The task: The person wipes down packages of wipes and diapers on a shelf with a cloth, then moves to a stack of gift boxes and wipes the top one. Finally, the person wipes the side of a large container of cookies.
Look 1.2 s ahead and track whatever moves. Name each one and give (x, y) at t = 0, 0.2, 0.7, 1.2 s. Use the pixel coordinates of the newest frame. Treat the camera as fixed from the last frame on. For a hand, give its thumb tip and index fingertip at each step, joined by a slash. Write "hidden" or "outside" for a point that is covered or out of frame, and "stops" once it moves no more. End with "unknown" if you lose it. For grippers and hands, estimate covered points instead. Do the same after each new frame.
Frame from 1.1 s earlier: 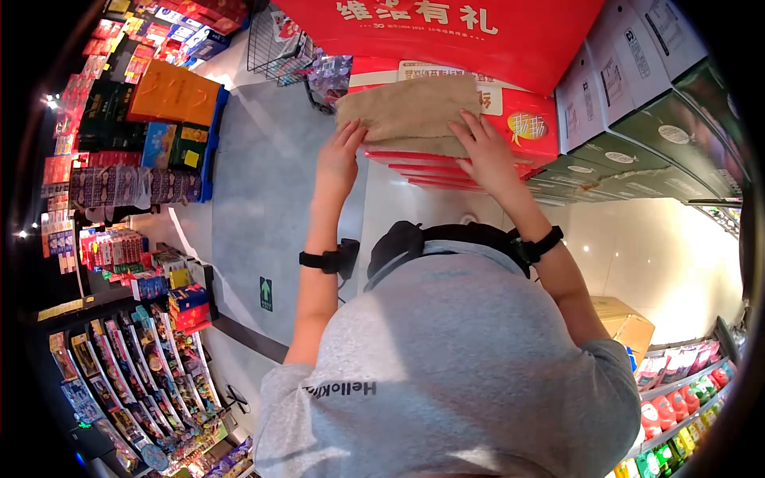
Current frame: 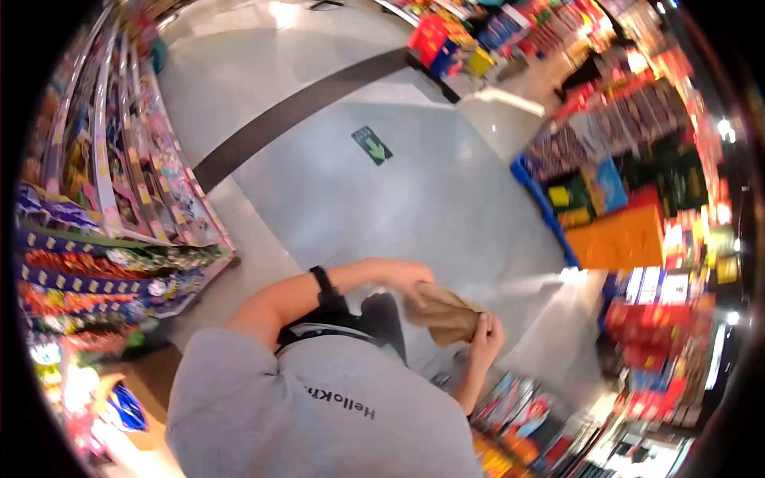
tan cleaning cloth: (447, 314) (452, 228) (499, 112) (611, 143)
left hand: (422, 306)/(424, 293) (423, 219)/(421, 217) (485, 100)/(483, 101) (611, 137)/(616, 137)
right hand: (483, 312)/(481, 314) (493, 233)/(495, 231) (517, 123)/(513, 121) (603, 137)/(606, 145)

